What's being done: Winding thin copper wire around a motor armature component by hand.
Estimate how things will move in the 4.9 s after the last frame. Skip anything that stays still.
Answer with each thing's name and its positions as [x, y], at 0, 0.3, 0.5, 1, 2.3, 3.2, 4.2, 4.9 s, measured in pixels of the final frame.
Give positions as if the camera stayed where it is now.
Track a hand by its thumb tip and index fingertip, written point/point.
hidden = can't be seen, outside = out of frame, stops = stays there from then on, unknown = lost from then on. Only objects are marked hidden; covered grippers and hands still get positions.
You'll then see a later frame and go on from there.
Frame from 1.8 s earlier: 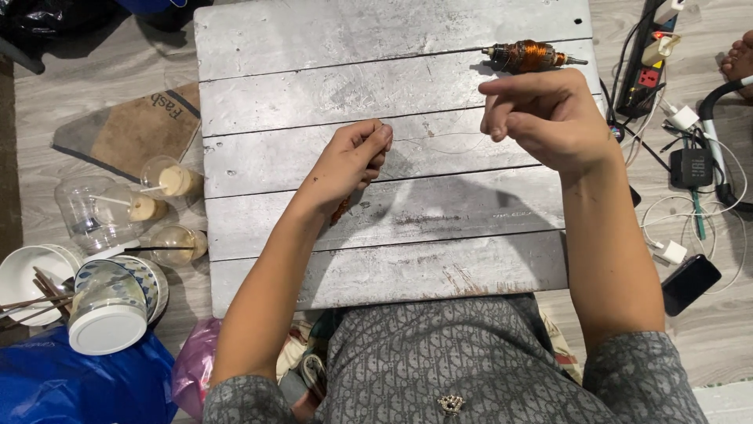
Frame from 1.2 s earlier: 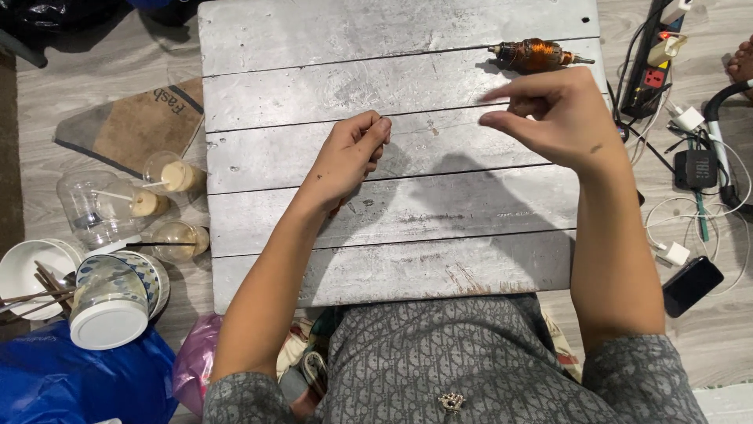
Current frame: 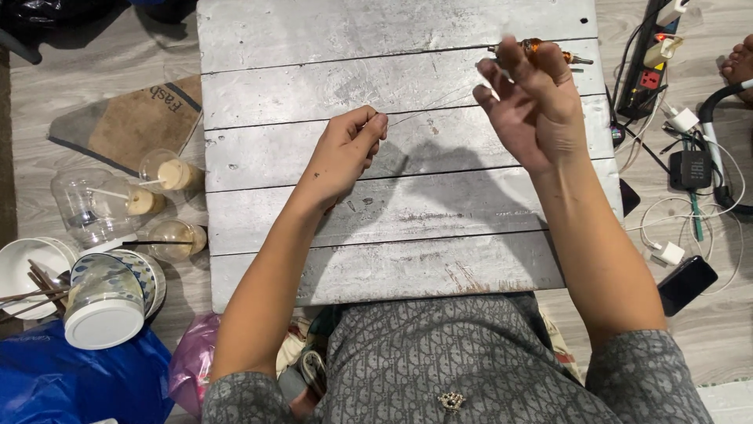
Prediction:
thin metal rod wound with copper wire: [336, 196] [337, 192] [226, 185] [235, 184] hidden hidden hidden hidden
left hand: [386, 116]/[379, 144] [389, 118]/[382, 147] [390, 120]/[385, 149] [385, 113]/[380, 141] [386, 114]/[381, 143] [362, 97]/[366, 129] [202, 60]/[215, 99] [224, 73]/[233, 105]
right hand: [526, 70]/[536, 71] [526, 52]/[534, 82] [527, 54]/[532, 89] [518, 65]/[498, 27] [520, 57]/[517, 89] [517, 57]/[533, 92] [493, 174]/[490, 165] [507, 159]/[501, 150]

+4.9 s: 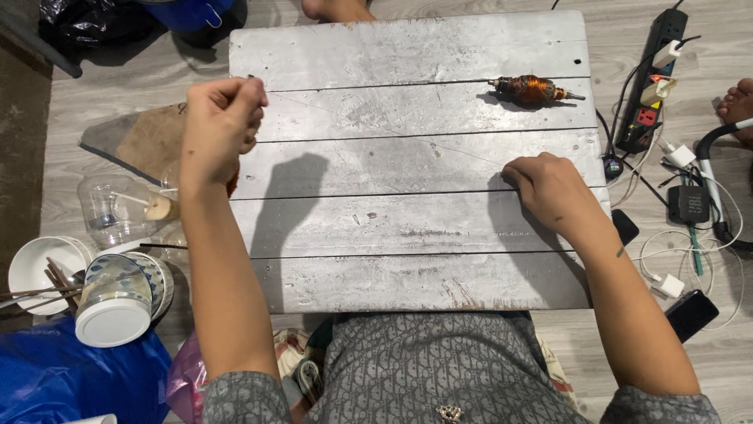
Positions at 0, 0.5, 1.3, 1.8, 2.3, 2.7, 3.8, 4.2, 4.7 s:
left hand: [259, 82]/[264, 110] [408, 162]/[400, 171] [400, 142]/[399, 129] [392, 187]/[398, 171] [391, 156]/[398, 137] [395, 143]/[403, 134] [387, 168]/[375, 136] [401, 215]/[395, 194] [388, 165]/[381, 148]
right hand: [509, 174]/[504, 166] [412, 173]/[408, 159] [416, 159]/[424, 161] [421, 166]/[425, 168] [415, 171]/[418, 165] [417, 167]/[416, 163] [425, 182]/[428, 176] [431, 185]/[433, 183] [410, 184]/[409, 183]

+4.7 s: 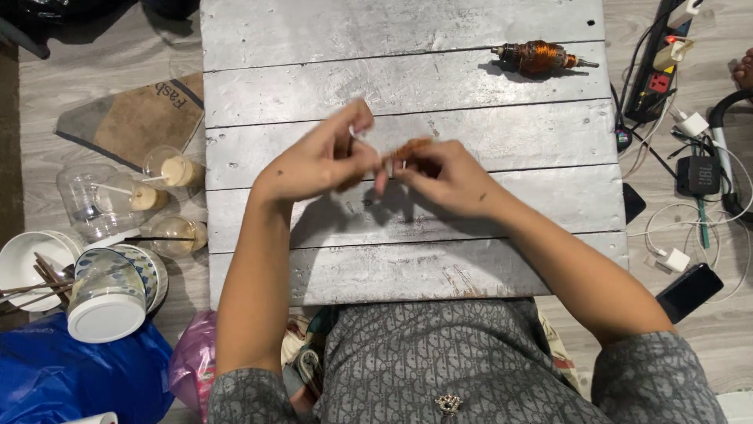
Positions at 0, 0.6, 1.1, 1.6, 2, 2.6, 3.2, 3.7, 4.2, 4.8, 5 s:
left hand: [374, 160]/[365, 141] [374, 173]/[370, 152] [380, 163]/[367, 152] [383, 160]/[371, 146] [379, 132]/[369, 123] [384, 140]/[369, 126] [382, 143]/[369, 120] [388, 129]/[395, 127] [409, 135]/[409, 133] [413, 133]/[411, 129] [417, 136]/[411, 132]
right hand: [399, 178]/[399, 176] [398, 167]/[393, 165] [404, 168]/[403, 163] [405, 161]/[402, 157] [408, 169]/[411, 166] [411, 156]/[409, 151] [412, 148]/[411, 144] [410, 153]/[409, 147] [424, 135]/[417, 121] [432, 125]/[427, 121] [432, 126]/[431, 123]

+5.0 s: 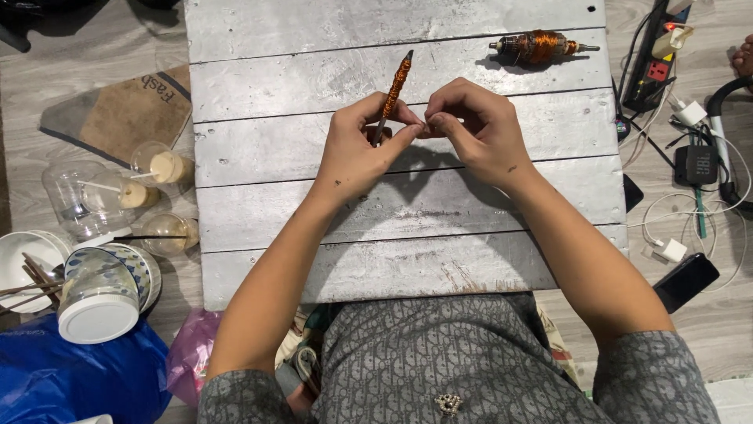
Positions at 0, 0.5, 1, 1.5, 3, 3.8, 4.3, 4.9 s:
left hand: [416, 128]/[410, 124] [416, 135]/[413, 121] [419, 135]/[411, 132] [418, 142]/[412, 135] [411, 127]/[418, 130] [358, 82]/[362, 95] [387, 102]/[387, 107] [420, 120]/[420, 105]
right hand: [432, 117]/[430, 114] [433, 121]/[427, 130] [437, 135]/[437, 126] [435, 129]/[439, 117] [443, 139]/[449, 141] [444, 118]/[431, 107] [441, 112]/[431, 91] [437, 117]/[437, 115]

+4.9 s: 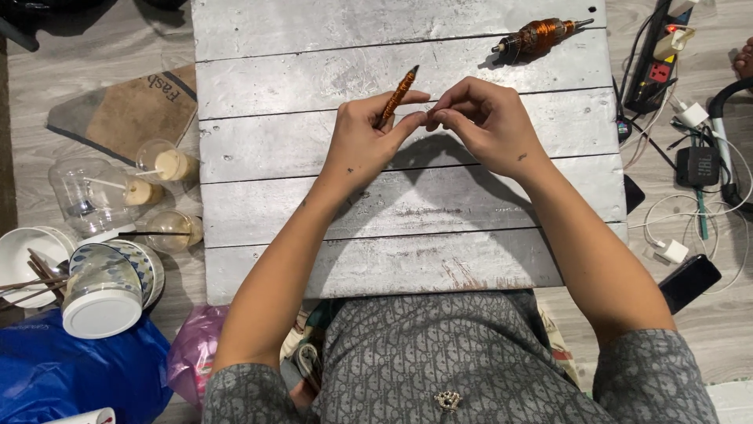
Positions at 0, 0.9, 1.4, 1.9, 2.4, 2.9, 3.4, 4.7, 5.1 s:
left hand: [423, 117]/[424, 102] [424, 125]/[425, 126] [431, 135]/[433, 126] [427, 122]/[431, 118] [392, 89]/[396, 88] [371, 78]/[377, 86] [339, 59]/[342, 77] [320, 54]/[325, 78] [365, 89]/[354, 98]
right hand: [440, 115]/[440, 113] [439, 129]/[441, 118] [449, 118]/[447, 128] [455, 98]/[458, 103] [455, 102]/[456, 95] [452, 98]/[451, 95] [451, 92]/[450, 88] [469, 76]/[467, 79] [429, 118]/[428, 77]

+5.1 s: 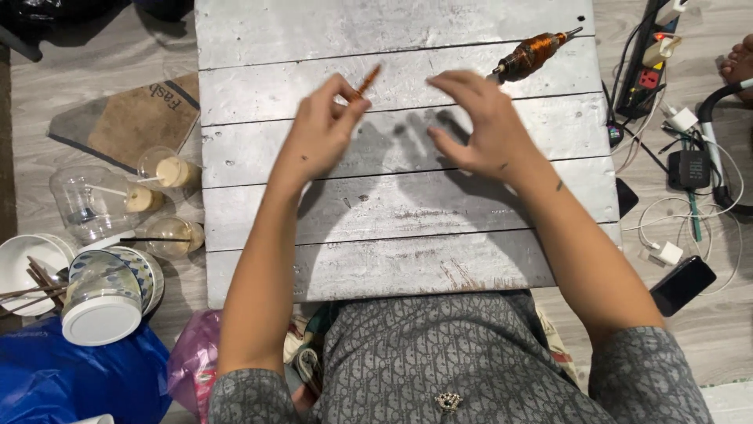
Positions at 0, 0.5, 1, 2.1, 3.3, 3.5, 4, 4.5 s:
left hand: [365, 97]/[355, 106] [402, 147]/[390, 141] [397, 154]/[389, 160] [382, 128]/[378, 138] [393, 162]/[388, 170] [393, 144]/[389, 151] [408, 159]/[401, 161] [424, 123]/[411, 129]
right hand: [427, 125]/[426, 85] [418, 141]/[422, 142] [418, 137]/[418, 130] [413, 149]/[415, 142] [416, 131]/[420, 127] [417, 137]/[420, 131] [428, 125]/[433, 119] [434, 125]/[436, 116]

